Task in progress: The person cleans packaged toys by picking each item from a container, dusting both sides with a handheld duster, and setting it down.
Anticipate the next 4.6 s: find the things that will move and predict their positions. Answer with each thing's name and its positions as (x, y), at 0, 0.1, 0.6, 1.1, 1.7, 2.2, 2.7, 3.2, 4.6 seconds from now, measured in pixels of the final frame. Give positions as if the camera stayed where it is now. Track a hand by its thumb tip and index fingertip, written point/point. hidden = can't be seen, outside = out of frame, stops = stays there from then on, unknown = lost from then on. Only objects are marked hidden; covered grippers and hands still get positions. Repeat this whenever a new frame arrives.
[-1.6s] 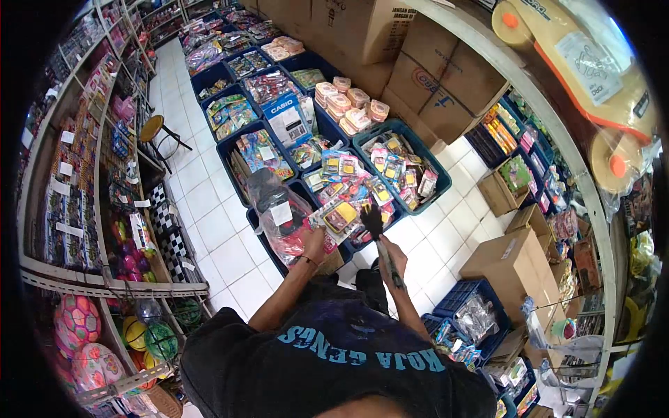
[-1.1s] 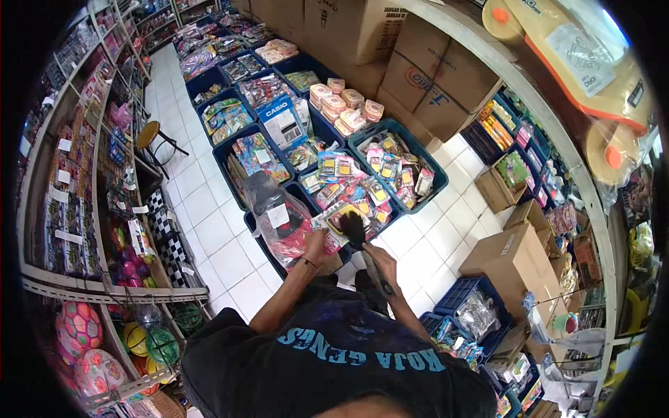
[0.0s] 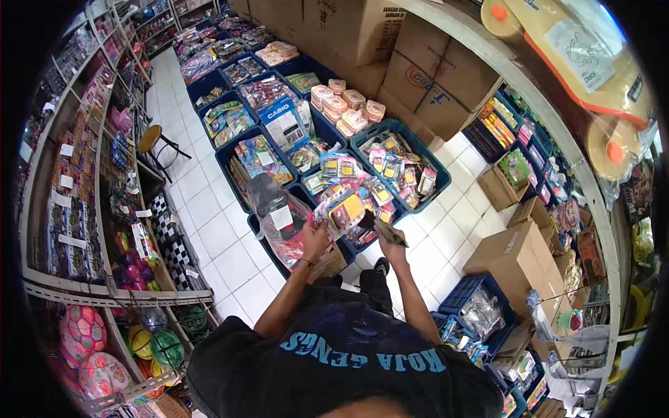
black-bristled dusting brush: (383, 228) (387, 220) (388, 219) (387, 219) (381, 213) (383, 213) (391, 224) (386, 238) (363, 214)
yellow toy phone in pink blister pack: (343, 212) (340, 212) (338, 213) (340, 220) (343, 223) (345, 223) (348, 226) (352, 204) (341, 226)
left hand: (326, 219)/(326, 216) (324, 220)/(324, 217) (323, 221)/(323, 218) (325, 226)/(324, 219) (326, 227)/(324, 223) (329, 227)/(328, 222) (334, 226)/(335, 214) (347, 221)/(349, 211) (330, 232)/(331, 228)
right hand: (377, 230)/(377, 222) (384, 221)/(386, 214) (384, 220)/(385, 215) (384, 220)/(385, 214) (379, 215)/(381, 209) (380, 216)/(381, 209) (380, 223)/(380, 224) (368, 231)/(367, 229) (356, 219)/(359, 209)

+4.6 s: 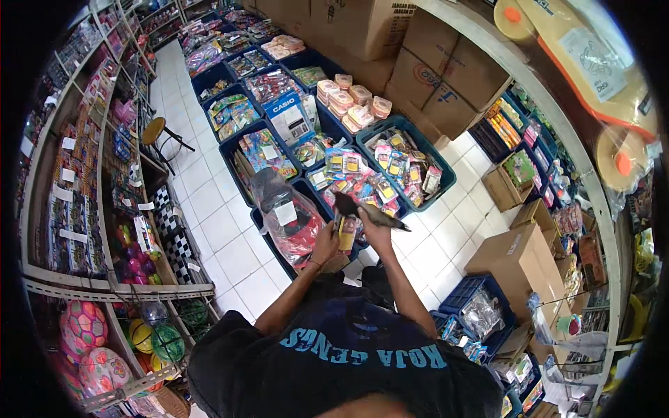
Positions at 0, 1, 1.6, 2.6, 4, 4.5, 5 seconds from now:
black-bristled dusting brush: (369, 213) (388, 219) (378, 219) (360, 215) (353, 225) stops
yellow toy phone in pink blister pack: (346, 225) (343, 226) (339, 229) (344, 230) (332, 227) (335, 228) (337, 226)
right hand: (362, 218)/(365, 208) (385, 216)/(385, 210) (374, 217)/(375, 214) (353, 215)/(353, 209) (349, 224)/(347, 220) (347, 227)/(346, 220) (354, 228)/(353, 221)

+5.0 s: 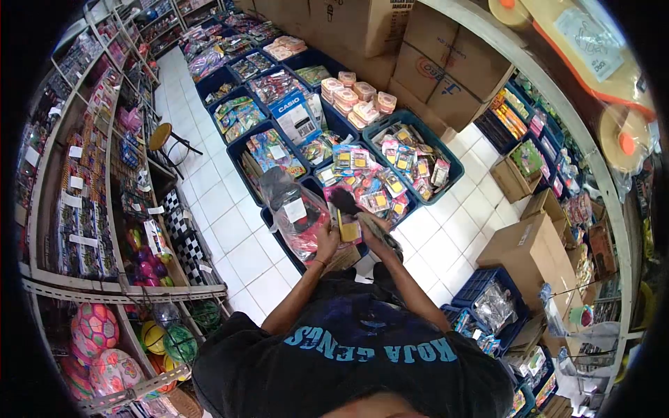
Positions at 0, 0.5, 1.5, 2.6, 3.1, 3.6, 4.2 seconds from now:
black-bristled dusting brush: (362, 219) (361, 216) (378, 218) (382, 208) (375, 206) (365, 203) (379, 243)
yellow toy phone in pink blister pack: (346, 219) (347, 218) (351, 218) (359, 214) (354, 192) (349, 182) (341, 195)
left hand: (335, 226)/(338, 218) (337, 225)/(340, 219) (339, 227)/(340, 222) (350, 219)/(353, 214) (352, 203)/(357, 201) (349, 194)/(355, 193) (336, 197)/(345, 194)
right hand: (362, 220)/(361, 213) (362, 218)/(360, 212) (372, 219)/(371, 213) (378, 215)/(376, 204) (377, 218)/(374, 212) (372, 215)/(366, 207) (381, 246)/(379, 235)

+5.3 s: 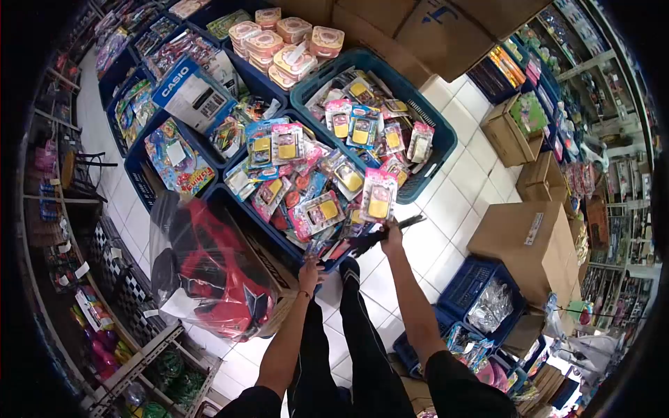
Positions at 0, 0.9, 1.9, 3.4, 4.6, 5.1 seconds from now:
black-bristled dusting brush: (383, 234) (359, 218) (356, 263) outside outside outside
yellow toy phone in pink blister pack: (377, 196) (319, 211) (305, 235) outside outside outside
left hand: (313, 258)/(318, 258) (317, 240)/(318, 242) (300, 250)/(301, 238) outside outside/(238, 403) outside/(227, 387)
right hand: (386, 220)/(388, 212) (349, 212)/(351, 215) (342, 262)/(346, 257) outside outside outside

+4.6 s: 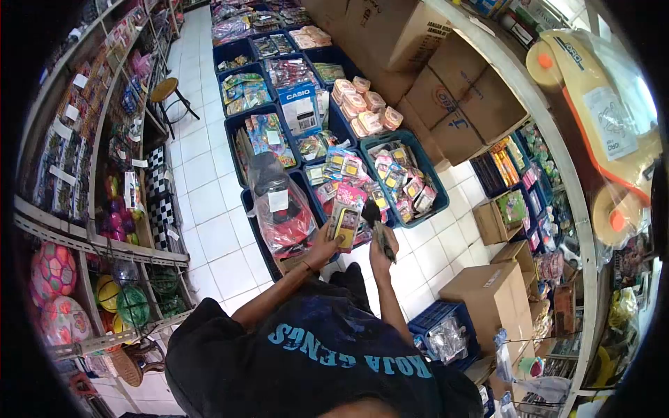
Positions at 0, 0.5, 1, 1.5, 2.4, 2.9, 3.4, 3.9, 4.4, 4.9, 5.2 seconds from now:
black-bristled dusting brush: (378, 230) (369, 220) (361, 216) (363, 227) (361, 224) (363, 225) (358, 241) (354, 240) (354, 232) (349, 201) (341, 201)
yellow toy phone in pink blister pack: (346, 219) (337, 220) (337, 225) (339, 225) (335, 227) (335, 226) (330, 206) (325, 197) (319, 195) (313, 179) (306, 175)
left hand: (344, 236)/(338, 218) (336, 232)/(330, 215) (339, 238)/(332, 219) (337, 240)/(332, 219) (333, 240)/(328, 222) (333, 239)/(332, 224) (327, 224)/(322, 208) (323, 214)/(318, 199) (318, 212)/(311, 197) (311, 196)/(306, 182) (304, 194)/(298, 181)
right hand: (375, 232)/(378, 225) (368, 224)/(366, 223) (352, 222)/(357, 215) (359, 228)/(360, 221) (358, 228)/(360, 222) (360, 230)/(361, 222) (357, 242)/(358, 237) (350, 243)/(351, 238) (348, 229)/(349, 226) (345, 208)/(343, 197) (335, 207)/(333, 196)

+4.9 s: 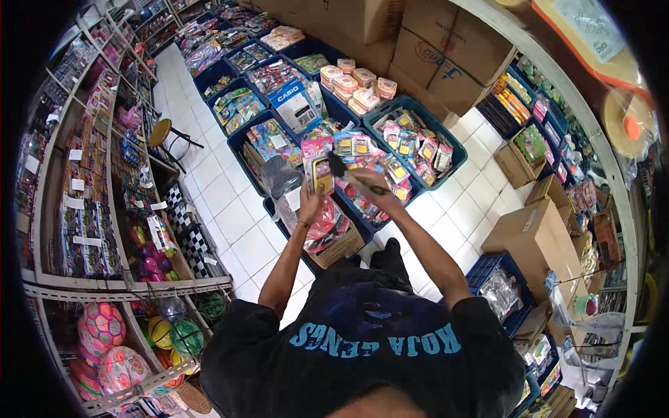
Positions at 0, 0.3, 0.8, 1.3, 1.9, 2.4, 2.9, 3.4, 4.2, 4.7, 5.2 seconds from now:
black-bristled dusting brush: (355, 178) (350, 180) (345, 182) (343, 179) (345, 175) (344, 174) (359, 182) (382, 191) (376, 176) (364, 182) (376, 173)
yellow toy phone in pink blister pack: (319, 167) (312, 166) (307, 171) (305, 169) (309, 175) (314, 186) (324, 180) (349, 167) (343, 186) stops
left hand: (322, 184)/(314, 173) (314, 184)/(306, 174) (310, 187)/(299, 177) (308, 186)/(296, 175) (311, 189)/(302, 178) (317, 202)/(306, 188) (326, 203)/(316, 187) (344, 187)/(343, 181) (342, 190)/(339, 184) (344, 192)/(341, 188) (341, 195)/(340, 193)
right hand: (354, 186)/(349, 176) (345, 188)/(341, 177) (341, 186)/(340, 181) (342, 183)/(338, 177) (343, 185)/(338, 172) (346, 181)/(342, 169) (357, 195)/(355, 183) (379, 196)/(378, 186) (369, 180)/(371, 173) (361, 182)/(360, 176) (373, 177)/(374, 169)

